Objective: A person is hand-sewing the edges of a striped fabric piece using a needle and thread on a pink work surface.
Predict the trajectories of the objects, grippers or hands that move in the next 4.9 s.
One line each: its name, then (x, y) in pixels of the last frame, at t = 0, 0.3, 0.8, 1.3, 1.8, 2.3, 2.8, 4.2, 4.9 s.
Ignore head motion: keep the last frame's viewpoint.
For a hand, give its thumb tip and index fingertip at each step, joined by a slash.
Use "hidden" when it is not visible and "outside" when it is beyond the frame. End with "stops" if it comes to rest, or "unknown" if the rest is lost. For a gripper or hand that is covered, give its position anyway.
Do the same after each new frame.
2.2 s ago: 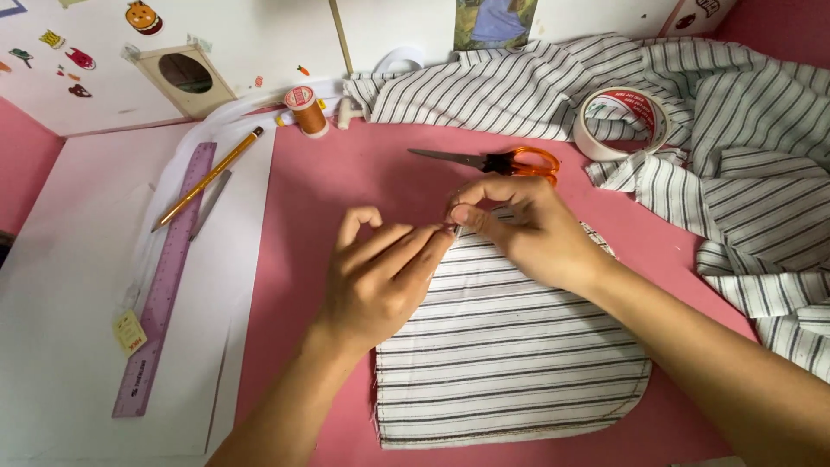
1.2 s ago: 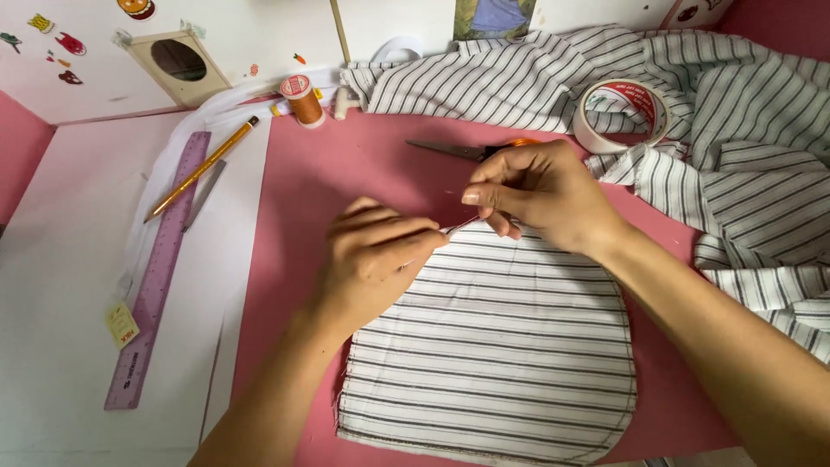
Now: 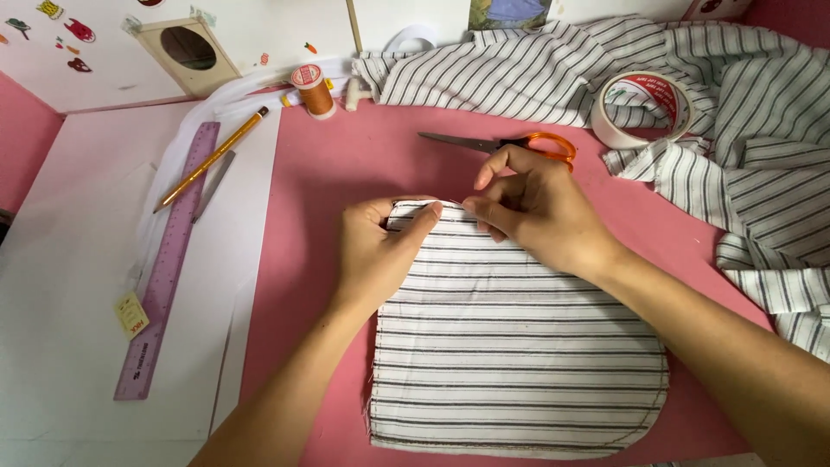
left hand: (444, 205)/(445, 224) (441, 206)/(433, 230) (437, 211)/(429, 232) (446, 207)/(444, 219) (442, 217)/(447, 206) (434, 207)/(448, 216) (438, 222)/(450, 227) stops
right hand: (472, 210)/(474, 190) (471, 213)/(477, 199) (470, 221)/(475, 205) (473, 220)/(475, 207) (463, 216)/(466, 190) (489, 200)/(470, 206) (498, 198)/(476, 202) (507, 208)/(476, 211) (501, 210)/(479, 220)

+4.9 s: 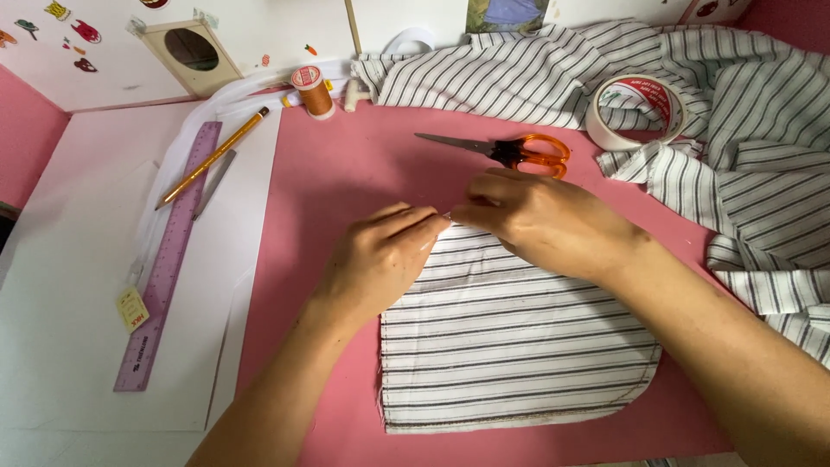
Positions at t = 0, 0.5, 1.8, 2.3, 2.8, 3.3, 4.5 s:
striped fabric piece with rounded corners: (514, 327) (495, 346) (495, 348) (502, 343) (515, 319) stops
sewing needle: (449, 215) (457, 217) (455, 216) (436, 219) (461, 196) (446, 209) (443, 211)
left hand: (433, 219)/(445, 228) (437, 227)/(442, 219) (452, 214)/(428, 247) (437, 209)/(391, 240) (435, 190)/(428, 224) (432, 197)/(436, 208) (430, 199)/(422, 233)
right hand: (494, 210)/(473, 219) (460, 215)/(451, 201) (460, 222)/(482, 199) (441, 229)/(440, 214) (467, 183)/(457, 187) (454, 219)/(450, 224) (452, 218)/(446, 225)

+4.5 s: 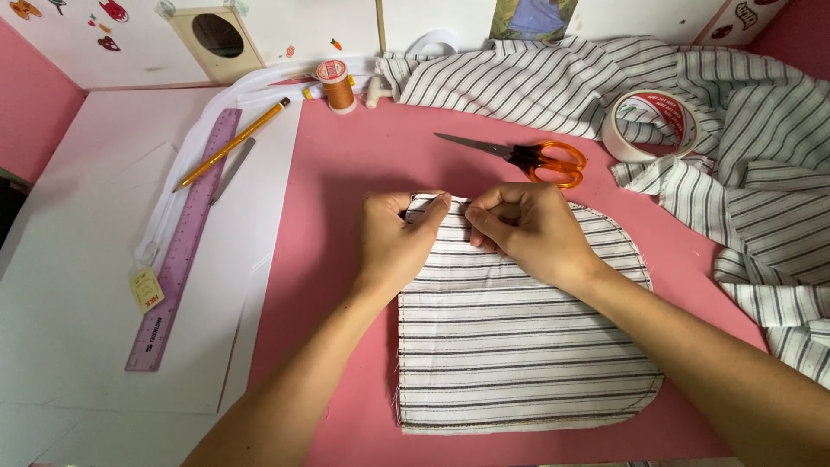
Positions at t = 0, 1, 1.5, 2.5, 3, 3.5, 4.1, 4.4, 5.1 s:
striped fabric piece with rounded corners: (521, 317) (522, 317) (520, 316) (523, 308) (538, 317) (549, 338) (538, 333) (538, 332) (549, 334)
sewing needle: (462, 209) (462, 206) (462, 207) (470, 203) (522, 150) (530, 159) (528, 149) (522, 163) (516, 170)
left hand: (448, 196)/(439, 230) (444, 197)/(438, 227) (451, 194)/(442, 227) (442, 199)/(451, 185) (462, 209)/(478, 205) (475, 225)/(487, 228) (457, 219)/(468, 205) (455, 225)/(460, 199) (453, 211)/(461, 214)
right hand: (470, 216)/(463, 222) (470, 215)/(459, 221) (468, 214)/(460, 218) (477, 215)/(485, 184) (514, 152)/(526, 151) (516, 160)/(499, 175) (524, 157)/(520, 156) (522, 168)/(513, 168) (569, 186)/(551, 154)

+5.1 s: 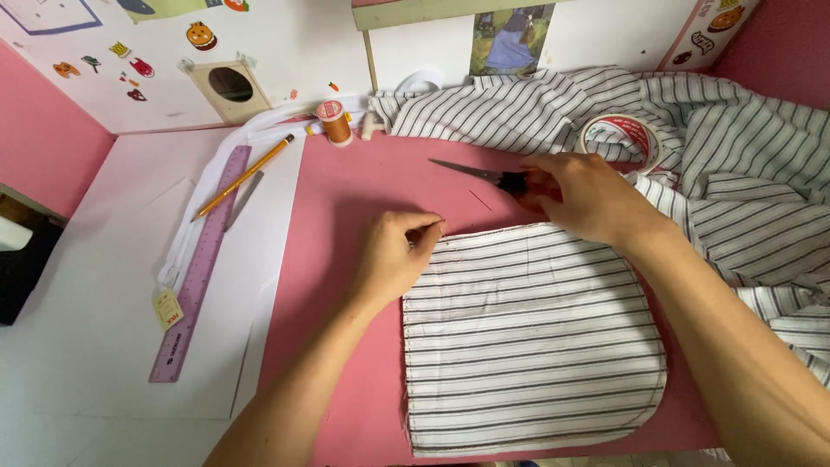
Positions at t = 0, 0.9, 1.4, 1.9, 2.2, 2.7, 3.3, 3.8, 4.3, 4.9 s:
left hand: (441, 231)/(448, 233) (435, 237)/(444, 232) (437, 247)/(442, 248) (443, 242)/(446, 237) (439, 245)/(446, 248) (437, 240)/(445, 243) (436, 240)/(446, 241) (434, 243)/(442, 239) (437, 251)/(442, 238) (445, 242)/(446, 232)
right hand: (543, 204)/(526, 176) (464, 238)/(447, 225) (459, 251)/(452, 246) (466, 247)/(457, 232) (464, 254)/(459, 249) (455, 239)/(455, 232) (450, 249)/(445, 240) (449, 250)/(443, 240) (451, 248)/(446, 234) (456, 240)/(447, 229)

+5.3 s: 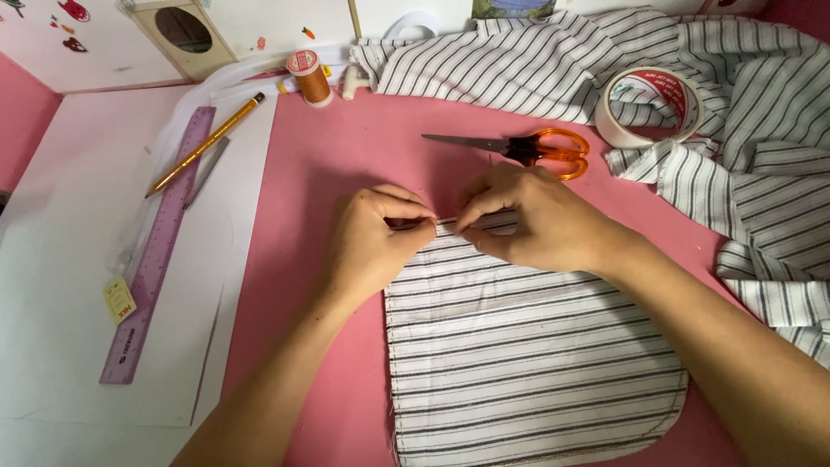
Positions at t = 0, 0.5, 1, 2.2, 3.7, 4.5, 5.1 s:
left hand: (436, 224)/(439, 214) (434, 225)/(438, 216) (429, 224)/(436, 217) (426, 224)/(433, 217) stops
right hand: (470, 242)/(455, 238) (459, 235)/(447, 228) (448, 225)/(440, 220) (458, 246)/(437, 233) (438, 226)/(437, 218) (445, 218)/(433, 218) (444, 223)/(440, 223)

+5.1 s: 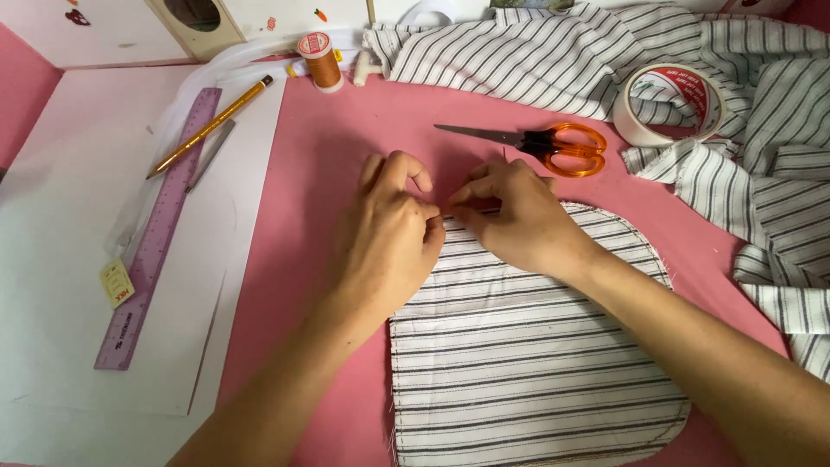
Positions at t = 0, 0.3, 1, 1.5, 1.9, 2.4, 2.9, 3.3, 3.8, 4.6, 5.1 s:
left hand: (432, 221)/(437, 212) (430, 223)/(433, 219) (425, 218)/(433, 209) (435, 214)/(441, 210) (346, 140)/(333, 165) (437, 215)/(450, 191) (438, 219)/(445, 213) (434, 216)/(443, 214) (430, 218)/(439, 222) (434, 215)/(434, 201) (430, 219)/(442, 203)
right hand: (454, 216)/(449, 216) (466, 216)/(448, 210) (462, 225)/(453, 213) (480, 217)/(469, 195) (470, 216)/(454, 201) (480, 204)/(466, 185) (473, 207)/(457, 199) (455, 214)/(451, 202) (448, 219)/(441, 215) (462, 230)/(441, 224) (448, 234)/(447, 224)

